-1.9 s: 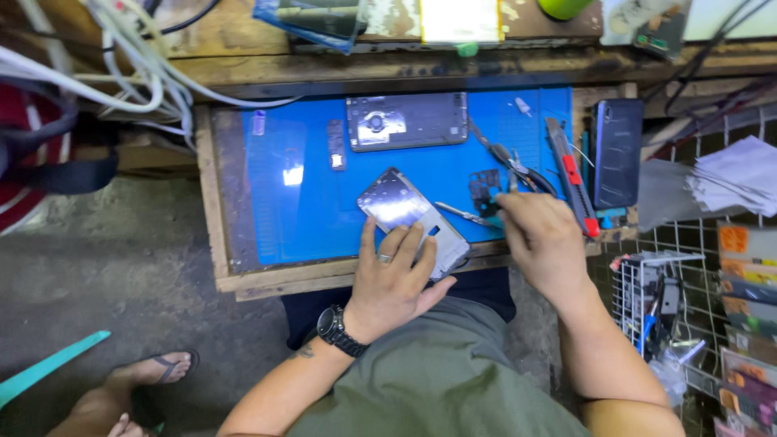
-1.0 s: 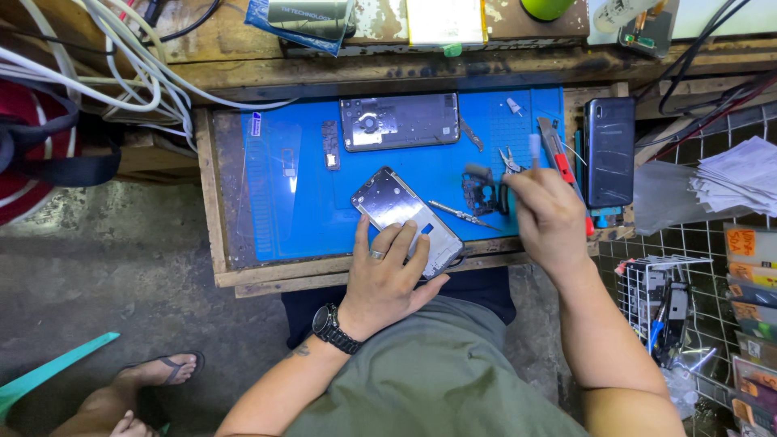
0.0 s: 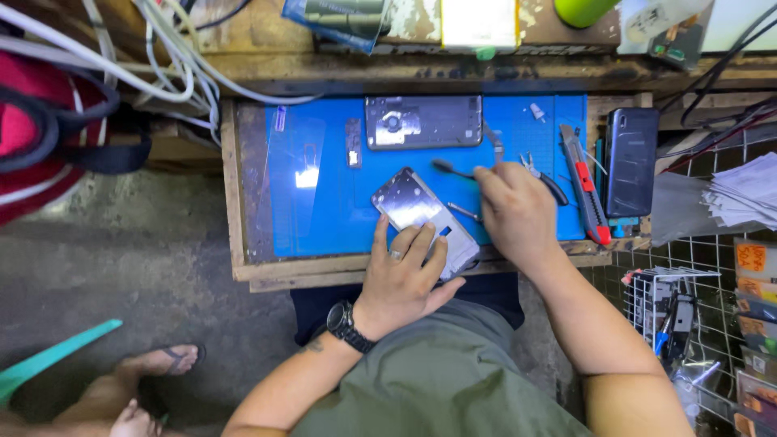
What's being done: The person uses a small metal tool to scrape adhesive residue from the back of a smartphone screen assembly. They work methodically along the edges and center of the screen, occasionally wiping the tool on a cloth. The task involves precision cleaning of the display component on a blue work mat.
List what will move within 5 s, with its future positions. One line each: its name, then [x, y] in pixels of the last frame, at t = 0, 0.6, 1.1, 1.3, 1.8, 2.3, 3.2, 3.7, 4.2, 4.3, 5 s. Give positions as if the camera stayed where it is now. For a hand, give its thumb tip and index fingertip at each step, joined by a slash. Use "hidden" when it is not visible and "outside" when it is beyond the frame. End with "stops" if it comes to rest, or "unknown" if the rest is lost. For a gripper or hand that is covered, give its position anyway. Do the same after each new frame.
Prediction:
small brush with black and orange handle: [480, 178] [538, 176] stops
thin metal scraping tool: [499, 161] [454, 156] [499, 152] [516, 205] [466, 215] [463, 225] [445, 206] [441, 201] [432, 186] [433, 189] [441, 182]
right hand: [489, 191]/[482, 174] [434, 187]/[438, 180] [462, 180]/[477, 171] [502, 201]/[505, 184] [465, 222]/[466, 206] [453, 229]/[455, 215] [437, 215]/[437, 199] [433, 205]/[431, 190] [427, 198]/[424, 182] [426, 197]/[422, 182] [425, 182]/[419, 168]

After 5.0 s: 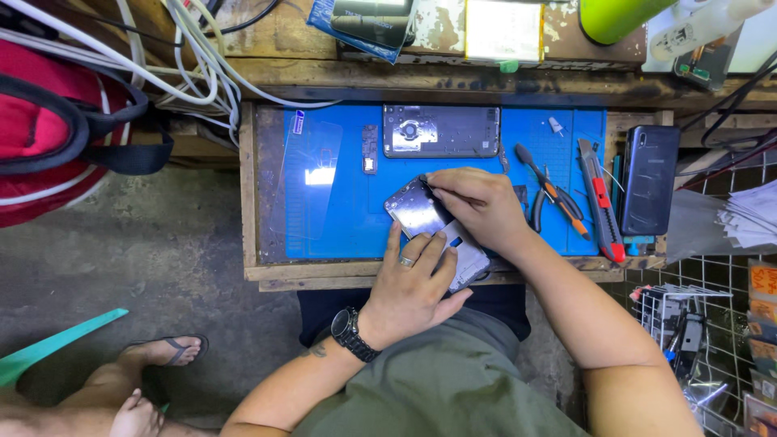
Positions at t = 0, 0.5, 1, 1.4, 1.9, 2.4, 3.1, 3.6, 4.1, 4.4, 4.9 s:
thin metal scraping tool: [454, 193] [460, 189] [457, 190] [458, 192] [455, 193] [456, 194] [466, 212] [456, 189] [449, 195] [455, 190] [455, 191]
right hand: [438, 193]/[432, 178] [442, 190]/[435, 179] [439, 193]/[433, 181] [436, 197]/[430, 184] [434, 197]/[427, 185] [434, 199]/[428, 186] [447, 204]/[444, 195] [437, 193]/[431, 182] stops

